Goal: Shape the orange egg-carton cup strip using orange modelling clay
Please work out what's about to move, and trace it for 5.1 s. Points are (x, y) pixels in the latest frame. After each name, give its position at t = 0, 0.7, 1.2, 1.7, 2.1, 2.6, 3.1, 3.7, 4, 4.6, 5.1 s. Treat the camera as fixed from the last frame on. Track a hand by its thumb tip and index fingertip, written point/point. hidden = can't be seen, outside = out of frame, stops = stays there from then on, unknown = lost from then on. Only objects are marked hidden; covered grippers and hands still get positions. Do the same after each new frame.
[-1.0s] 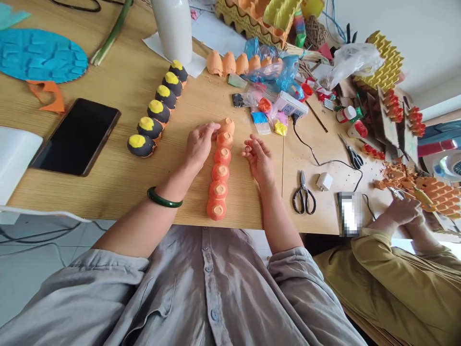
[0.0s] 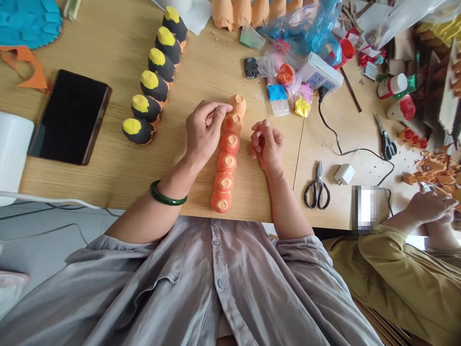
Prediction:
piece of orange modelling clay: (261, 139) (259, 137) (256, 133) (255, 135) (254, 135) (255, 132) (255, 132) (254, 133) (254, 133) (257, 148) (247, 144)
left hand: (225, 108)/(230, 110) (257, 142)/(260, 129) (253, 136)/(259, 131) (255, 136)/(256, 136) (256, 136)/(262, 135) (255, 134)/(263, 131) (255, 133)/(264, 129) (255, 130)/(262, 129) (258, 134)/(262, 127) (264, 151)/(271, 143) (257, 141)/(256, 142)
right hand: (261, 112)/(253, 130) (270, 111)/(253, 143) (263, 118)/(252, 149) (263, 123)/(249, 145) (265, 116)/(249, 146) (260, 123)/(250, 142) (261, 119)/(250, 147) (257, 121)/(246, 144) (259, 123)/(248, 142) (263, 138)/(239, 151) (275, 153)/(231, 155)

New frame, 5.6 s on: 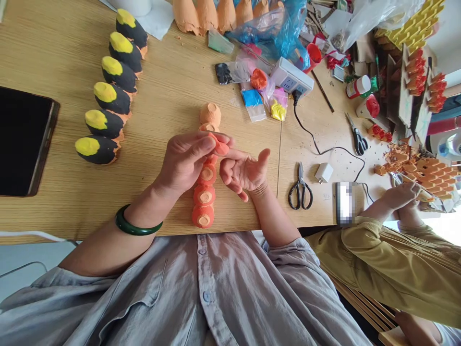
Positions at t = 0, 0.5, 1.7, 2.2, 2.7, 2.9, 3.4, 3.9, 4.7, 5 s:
piece of orange modelling clay: (219, 146) (215, 136) (218, 136) (234, 148) (219, 136) (219, 137) (228, 147) (225, 145) stops
left hand: (216, 141)/(221, 145) (209, 129)/(218, 135) (221, 130)/(227, 135) (230, 149)/(242, 143) (225, 137)/(231, 135) (224, 139)/(232, 136) (230, 150)/(238, 134) (228, 145)/(232, 136) (232, 143)/(230, 154) (229, 143)/(228, 141)
right hand: (243, 133)/(210, 157) (245, 124)/(218, 140) (249, 130)/(245, 142) (232, 144)/(232, 152) (248, 128)/(246, 145) (245, 128)/(243, 144) (227, 134)/(228, 149) (228, 141)/(223, 152) (222, 140)/(228, 154) (224, 140)/(224, 153)

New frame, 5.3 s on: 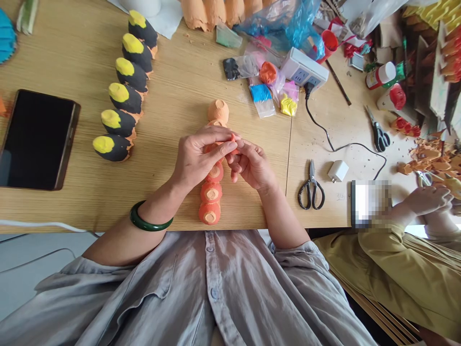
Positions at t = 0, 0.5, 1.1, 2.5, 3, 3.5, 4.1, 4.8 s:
piece of orange modelling clay: (234, 140) (211, 117) (196, 109) (228, 136) (226, 137) (229, 134) (231, 135) (232, 138)
left hand: (238, 143)/(238, 141) (214, 116)/(213, 117) (203, 109)/(206, 111) (232, 126)/(233, 137) (228, 124)/(232, 135) (233, 131)/(233, 142) (231, 132)/(238, 136) (231, 137)/(236, 134)
right hand: (231, 139)/(231, 149) (233, 135)/(230, 141) (241, 128)/(240, 145) (233, 130)/(229, 147) (220, 139)/(230, 149) (222, 136)/(232, 149) (230, 137)/(231, 148) (225, 136)/(229, 148)

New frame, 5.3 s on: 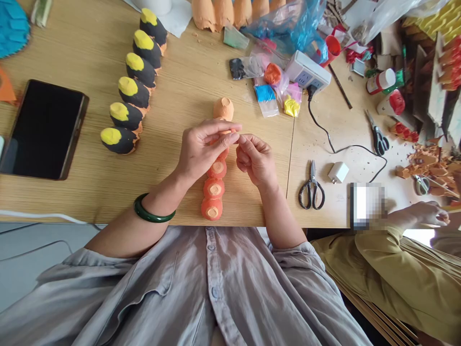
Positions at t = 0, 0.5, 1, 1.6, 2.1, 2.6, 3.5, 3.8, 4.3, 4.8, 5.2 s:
left hand: (242, 132)/(241, 129) (244, 135)/(240, 131) (229, 116)/(231, 125) (238, 136)/(239, 133) (212, 118)/(204, 135) (218, 126)/(214, 114) (228, 132)/(223, 127) (225, 133)/(223, 127) (235, 133)/(223, 129) (236, 132)/(226, 130) (235, 131)/(231, 136)
right hand: (232, 130)/(237, 146) (232, 132)/(234, 144) (234, 126)/(236, 140) (236, 126)/(238, 142) (234, 125)/(236, 138) (230, 126)/(231, 137) (232, 132)/(236, 137) (232, 131)/(235, 137) (229, 132)/(234, 138) (236, 132)/(242, 136) (244, 132)/(239, 135)

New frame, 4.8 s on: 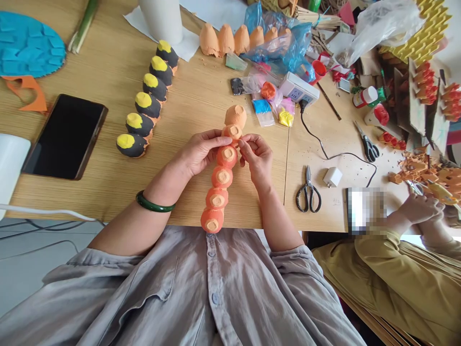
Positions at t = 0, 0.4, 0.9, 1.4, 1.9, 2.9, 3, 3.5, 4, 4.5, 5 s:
orange egg-carton cup strip: (224, 167) (224, 168) (223, 168) (224, 170) (224, 172) (217, 167) (218, 167) (218, 169) (218, 170) (237, 173) (231, 176)
piece of orange modelling clay: (237, 142) (237, 142) (238, 142) (243, 139) (245, 137) (240, 132) (241, 132) hidden hidden hidden hidden
left hand: (236, 138)/(228, 137) (235, 137)/(232, 141) (235, 137)/(233, 139) (237, 141)/(233, 139) (236, 144)/(234, 142) (233, 136)/(229, 137) (233, 136)/(229, 139) (234, 140)/(236, 142) (241, 135)/(233, 152) (242, 141)/(237, 126) (239, 147)/(234, 133)
right hand: (236, 137)/(242, 142) (243, 136)/(239, 141) (245, 136)/(240, 139) (242, 134)/(244, 138) (244, 133)/(242, 139) (242, 140)/(234, 136) (244, 140)/(237, 134) (244, 122)/(241, 144) (235, 131)/(246, 152) (242, 128)/(246, 147) (240, 134)/(246, 153)

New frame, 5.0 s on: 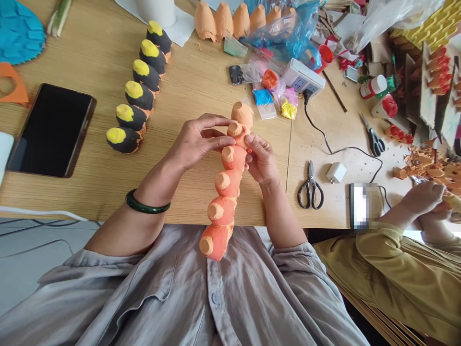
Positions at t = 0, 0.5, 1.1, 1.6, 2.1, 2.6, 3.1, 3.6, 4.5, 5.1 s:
orange egg-carton cup strip: (230, 173) (225, 171) (218, 172) (214, 169) (212, 168) (212, 168) (211, 167) (209, 168) stops
left hand: (239, 142)/(234, 126) (238, 138)/(236, 125) (241, 140)/(232, 133) (237, 141)/(235, 130) (237, 139)/(235, 130) (245, 133)/(236, 129) (244, 134)/(235, 127) (237, 131)/(232, 127) (243, 131)/(233, 126) (236, 134)/(229, 127)
right hand: (240, 127)/(246, 147) (234, 125)/(244, 145) (234, 133)/(240, 151) (232, 137)/(229, 149) (227, 139)/(228, 152) (227, 140)/(224, 150) (227, 139)/(225, 150) (224, 142)/(221, 151) (224, 144)/(219, 148) (222, 147)/(217, 154)

